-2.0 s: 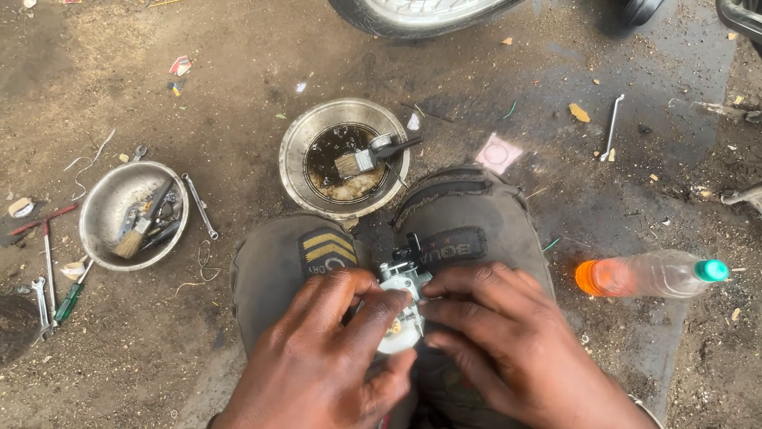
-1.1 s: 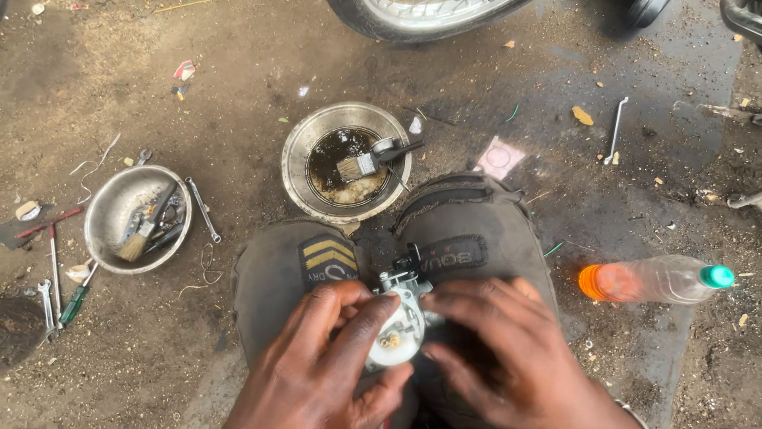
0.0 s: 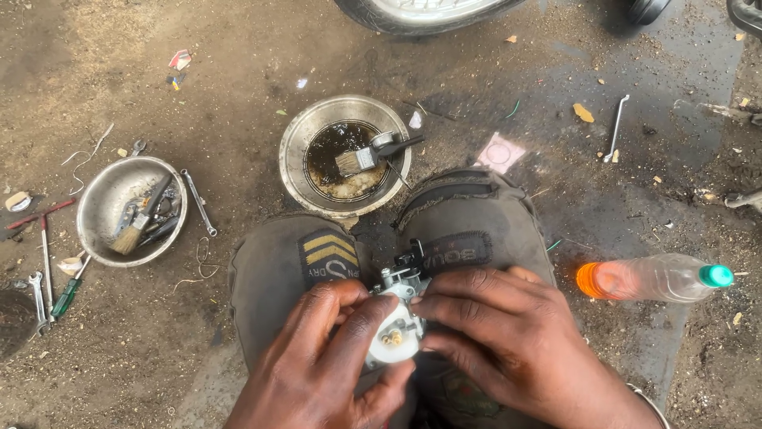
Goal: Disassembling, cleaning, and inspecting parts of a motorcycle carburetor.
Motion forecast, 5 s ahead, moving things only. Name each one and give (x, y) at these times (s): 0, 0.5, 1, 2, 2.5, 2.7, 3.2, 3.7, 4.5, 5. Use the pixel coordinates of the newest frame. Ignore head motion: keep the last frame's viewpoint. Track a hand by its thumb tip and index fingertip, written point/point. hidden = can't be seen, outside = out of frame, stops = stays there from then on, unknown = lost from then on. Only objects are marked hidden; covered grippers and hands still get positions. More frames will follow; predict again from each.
silver carburetor body with white float: (396, 316) (397, 316) (389, 316) (394, 318) (350, 155) (332, 79) (306, 21) (305, 19) (294, 6) (295, 3)
left hand: (402, 366)/(388, 300) (404, 393)/(368, 305) (285, 406)/(202, 315) (373, 392)/(386, 357) (305, 122)/(343, 131) (295, 36)/(316, 38) outside outside outside outside
right hand: (431, 348)/(423, 307) (456, 348)/(451, 292) (489, 355)/(500, 285) (406, 348)/(375, 278) (378, 190)/(348, 171) (391, 136)/(371, 96) (345, 145)/(337, 100) (332, 117)/(342, 72) (326, 125)/(311, 75) (325, 127)/(309, 72)

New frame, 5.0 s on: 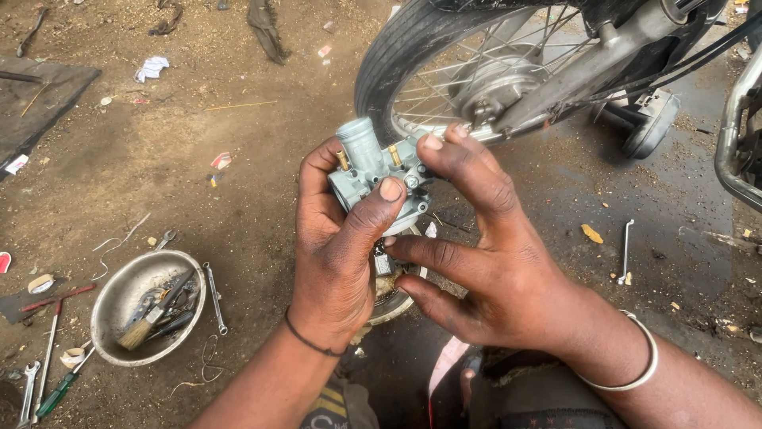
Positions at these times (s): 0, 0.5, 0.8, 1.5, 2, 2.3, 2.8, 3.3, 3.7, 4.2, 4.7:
silver carburetor body with white float: (379, 179) (378, 179) (376, 183) (357, 191) (352, 191) (351, 191) (351, 191) (368, 211) (414, 246) (429, 243) (378, 269)
left hand: (387, 190)/(357, 141) (387, 187)/(359, 137) (378, 190)/(356, 138) (346, 196)/(340, 145) (344, 196)/(339, 145) (342, 196)/(337, 144) (345, 195)/(338, 146) (351, 175)/(369, 182) (372, 194)/(413, 234) (421, 287)/(387, 247) (409, 322)/(390, 239)
right hand: (400, 292)/(397, 251) (404, 291)/(401, 251) (398, 296)/(394, 255) (383, 304)/(374, 266) (379, 305)/(369, 264) (379, 307)/(368, 264) (380, 306)/(370, 264) (391, 292)/(401, 232) (441, 204)/(413, 203) (454, 206)/(437, 211) (493, 199)/(456, 176)

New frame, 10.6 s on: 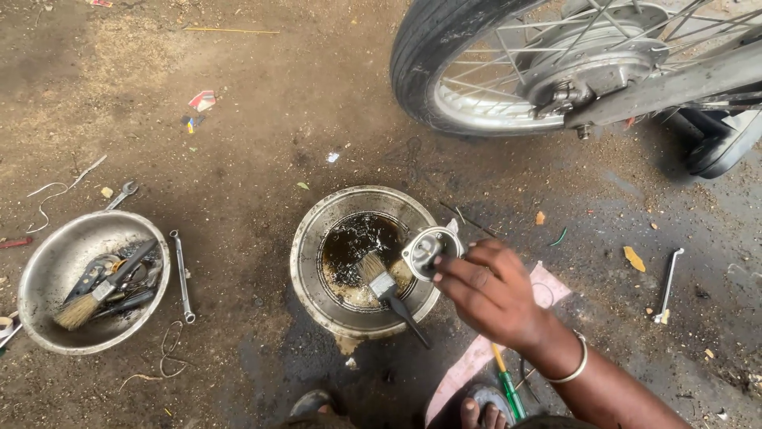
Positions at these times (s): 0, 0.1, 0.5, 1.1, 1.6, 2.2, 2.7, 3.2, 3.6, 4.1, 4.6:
metal carburetor float bowl with drain hose: (431, 253) (423, 254) (376, 267) (355, 265) (321, 268) (337, 275) (338, 278) (342, 264) (358, 273) (360, 278) (356, 267)
black-handled paintbrush: (387, 291) (387, 291) (390, 293) (393, 295) (406, 273) (405, 255) (394, 259) (382, 265) (413, 257) (409, 263) (394, 267)
right hand: (434, 272)/(439, 274) (427, 276)/(428, 279) (393, 289)/(389, 285) (415, 348)/(400, 303) (434, 305)/(427, 290) (419, 264)/(419, 256) (395, 263)/(395, 256) (406, 272)/(399, 263) (412, 270)/(406, 260) (411, 273)/(406, 263) (408, 285)/(402, 274)

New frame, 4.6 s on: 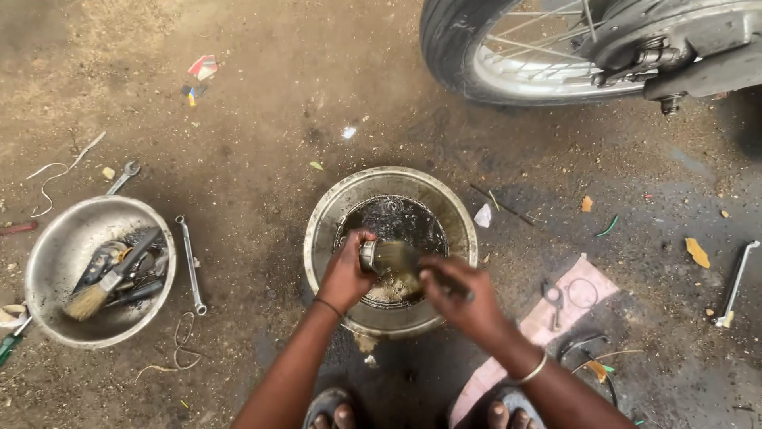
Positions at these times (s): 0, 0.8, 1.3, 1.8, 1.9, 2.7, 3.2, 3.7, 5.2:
metal carburetor float bowl with drain hose: (373, 256) (363, 242) (367, 250) (359, 245) (359, 237) (363, 251) (376, 254) (375, 249) (429, 209)
black-handled paintbrush: (416, 263) (451, 240) (420, 259) (438, 261) (433, 259) (420, 266) (457, 251) (429, 259) (442, 260)
left hand: (382, 282)/(373, 245) (357, 245)/(367, 245) (353, 240)/(386, 247) (339, 235)/(379, 248) (349, 236)/(373, 241) (371, 268)/(356, 244) (362, 267)/(360, 252) (379, 262)/(364, 242) (445, 233)/(413, 171)
right hand: (430, 282)/(424, 269) (463, 248)/(457, 238) (428, 283)/(423, 268) (445, 272)/(441, 259) (443, 272)/(440, 259) (436, 278)/(430, 265) (464, 259)/(457, 249) (448, 268)/(443, 258) unknown

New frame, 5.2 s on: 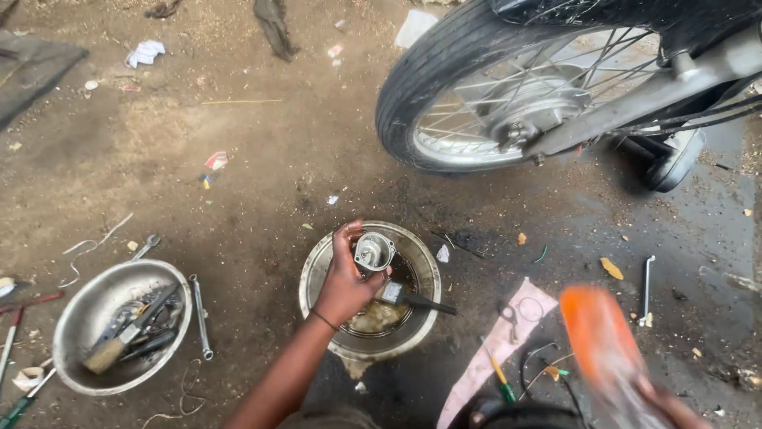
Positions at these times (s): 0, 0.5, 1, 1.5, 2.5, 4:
metal carburetor float bowl with drain hose: (374, 251) (359, 252) stops
plastic bottle of orange liquid with teal cap: hidden (513, 227) (506, 240) (508, 255) (518, 264) (515, 252)
left hand: (388, 270)/(359, 224) (376, 270)/(359, 234) stops

